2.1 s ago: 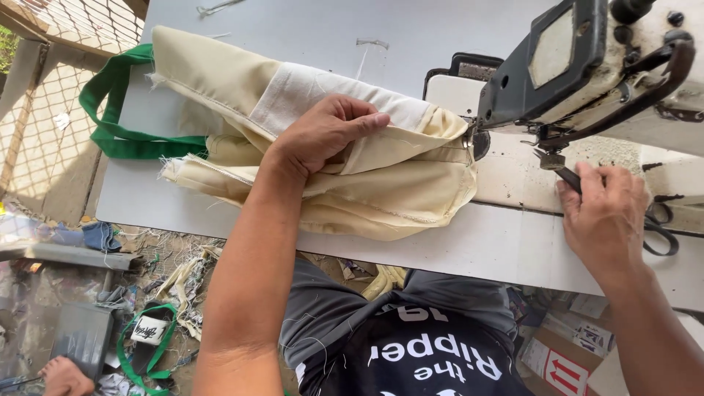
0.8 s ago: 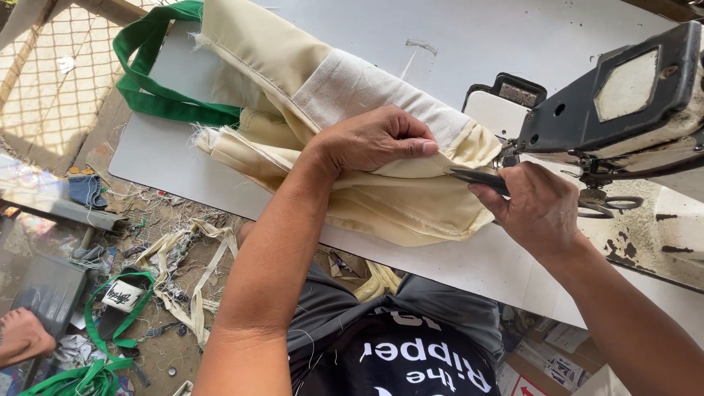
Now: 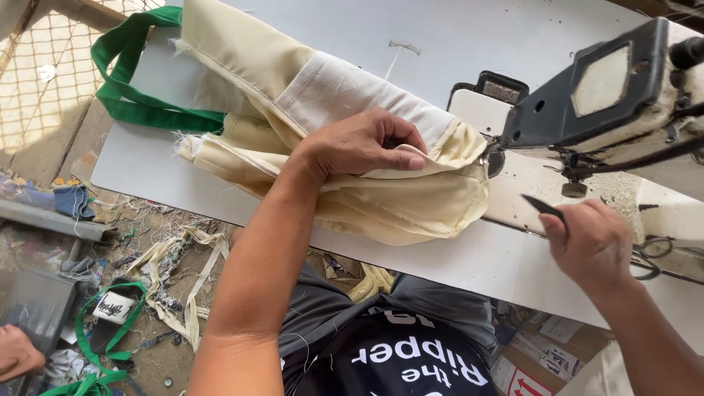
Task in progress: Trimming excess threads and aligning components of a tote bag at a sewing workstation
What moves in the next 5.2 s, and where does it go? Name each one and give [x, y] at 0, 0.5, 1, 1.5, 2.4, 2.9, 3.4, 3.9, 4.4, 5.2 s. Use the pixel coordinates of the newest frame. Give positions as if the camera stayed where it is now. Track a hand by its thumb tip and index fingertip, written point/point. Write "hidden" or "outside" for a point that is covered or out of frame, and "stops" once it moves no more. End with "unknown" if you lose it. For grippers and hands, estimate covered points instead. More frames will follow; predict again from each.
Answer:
cream tote bag with green handles: [313, 126] [328, 125] [321, 124] [330, 122] [314, 129] [310, 133] [314, 137] [308, 134] [312, 139] [308, 141]
left hand: [424, 165]/[420, 163] [424, 150]/[426, 156] [423, 136]/[424, 140] [420, 133]/[426, 127] [417, 217]/[422, 204] [404, 215]/[415, 204] [407, 216]/[414, 211] [409, 213]/[413, 200] [403, 209]/[405, 206] [407, 210]/[405, 203]
right hand: [542, 226]/[559, 225] [418, 178]/[434, 177] [433, 161]/[427, 167] [506, 225]/[516, 216] [432, 188]/[425, 181] [436, 180]/[437, 179] [447, 186]/[443, 188] [452, 186]/[445, 186] [439, 186]/[438, 187] [453, 189]/[447, 191]

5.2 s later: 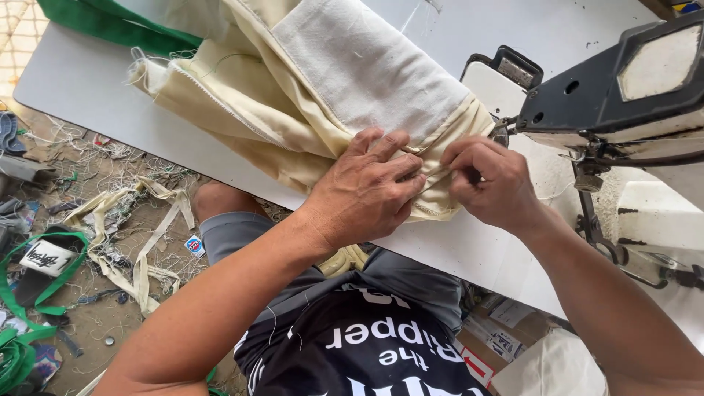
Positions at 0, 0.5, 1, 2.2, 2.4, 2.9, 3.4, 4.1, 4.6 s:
cream tote bag with green handles: [313, 93] [314, 87] [315, 77] [337, 80] [327, 80] [319, 79] [309, 85] [310, 85] [328, 88]
left hand: [417, 188]/[416, 181] [408, 191]/[414, 182] [452, 169]/[438, 166] [449, 128]/[454, 144] [442, 117]/[444, 134] [443, 118]/[441, 132] [433, 126]/[439, 133] [433, 125]/[442, 132] [446, 132]/[449, 139]
right hand: [463, 173]/[458, 174] [487, 189]/[489, 195] [461, 167]/[462, 157] [468, 135]/[476, 140] [476, 138]/[474, 135] [468, 137]/[465, 133] [446, 117]/[458, 139] [467, 143]/[461, 143] [482, 191]/[495, 186]

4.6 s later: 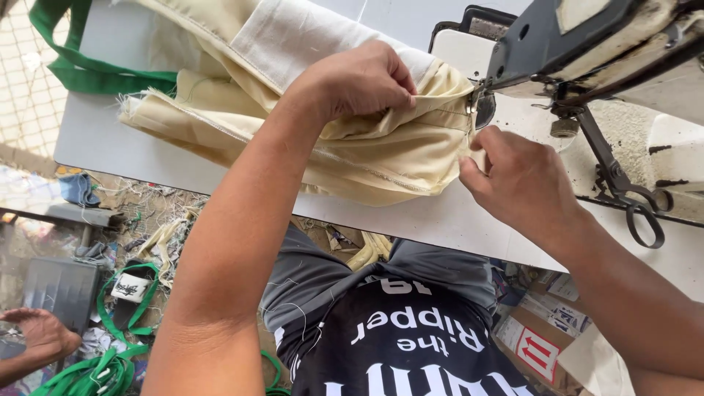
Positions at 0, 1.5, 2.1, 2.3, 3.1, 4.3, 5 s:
cream tote bag with green handles: [284, 93] [288, 84] [291, 77] [288, 76] [297, 84] [314, 62] [313, 65]
left hand: [408, 108]/[412, 114] [419, 107]/[415, 114] [424, 124]/[418, 110] [420, 135]/[416, 107] [401, 134]/[406, 121] [419, 172]/[410, 173] [418, 174]/[417, 171]
right hand: [468, 159]/[481, 151] [435, 144]/[428, 134] [430, 149]/[426, 130] [439, 141]/[431, 124] [443, 203]/[435, 177] [448, 149]/[440, 144] [448, 150]/[446, 148]

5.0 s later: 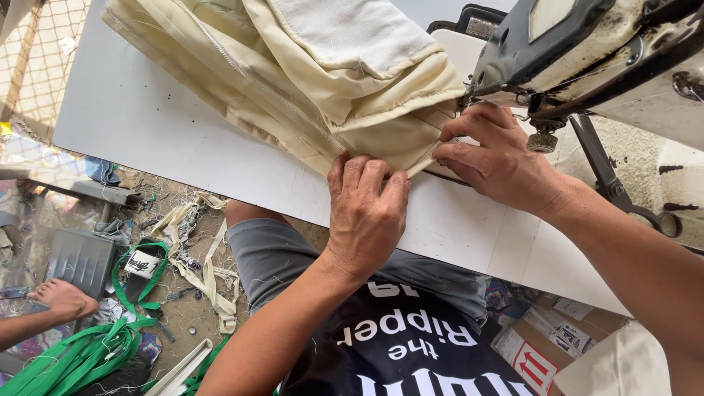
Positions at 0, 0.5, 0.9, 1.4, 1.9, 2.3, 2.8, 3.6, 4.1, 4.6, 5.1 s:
cream tote bag with green handles: [299, 61] [299, 61] [295, 59] [279, 121] [281, 114] [279, 105] [290, 100] [306, 78] [293, 79] [286, 78] [257, 66]
left hand: [402, 179]/[400, 176] [400, 183]/[387, 186] [402, 186]/[384, 196] [458, 214]/[440, 216] [443, 170]/[440, 162] [417, 177]/[453, 162] [423, 181]/[451, 160] [445, 134]/[447, 116] [430, 175]/[429, 154] [420, 163]/[424, 129] [392, 98]/[402, 84]
right hand: [437, 156]/[435, 154] [432, 153]/[438, 149] [428, 157]/[430, 158] [454, 198]/[451, 199] [452, 195]/[451, 191] [433, 199]/[434, 184] [446, 193]/[443, 186] [463, 153]/[458, 144] [464, 150]/[455, 143] [441, 151]/[446, 149] [445, 140]/[449, 138]

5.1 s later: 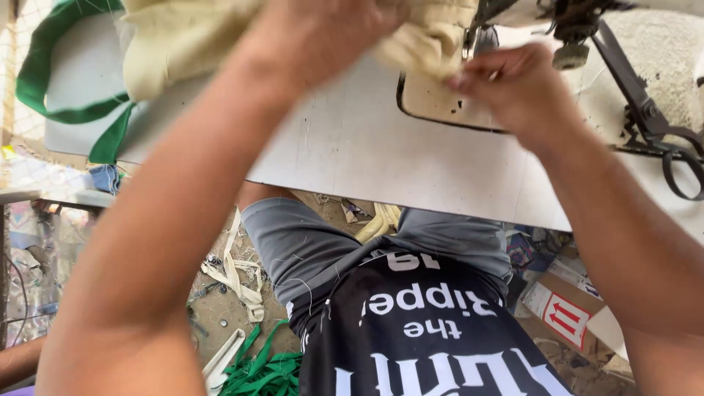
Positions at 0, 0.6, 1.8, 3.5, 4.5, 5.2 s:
cream tote bag with green handles: [236, 27] [267, 30] [273, 43] [255, 78] [290, 29] [291, 6]
left hand: [387, 41]/[396, 24] [456, 122]/[440, 117] [447, 110]/[437, 106] unknown
right hand: [449, 83]/[454, 81] [489, 126]/[483, 124] [448, 95]/[446, 93] [482, 72]/[490, 82] [462, 94]/[466, 111] [460, 99]/[461, 76]

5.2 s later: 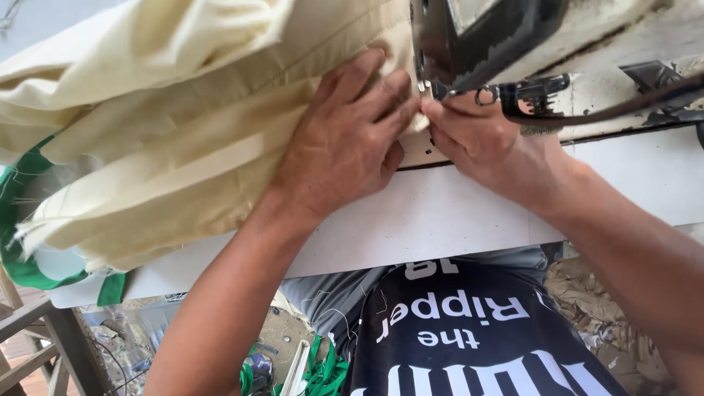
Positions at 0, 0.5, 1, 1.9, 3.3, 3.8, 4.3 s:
cream tote bag with green handles: [209, 116] [209, 133] [209, 127] [210, 117] [209, 133] [208, 136] [203, 132]
left hand: [401, 137]/[417, 97] [394, 143]/[402, 141] [409, 136]/[405, 138] [392, 155]/[376, 157] [414, 127]/[408, 121] [417, 134]/[415, 133] [412, 128]/[412, 115]
right hand: [430, 131]/[423, 107] [440, 120]/[425, 107] [438, 126]/[423, 112] [415, 111]/[402, 110] [460, 46]/[451, 44] [455, 64]/[448, 79] [443, 70]/[441, 101]

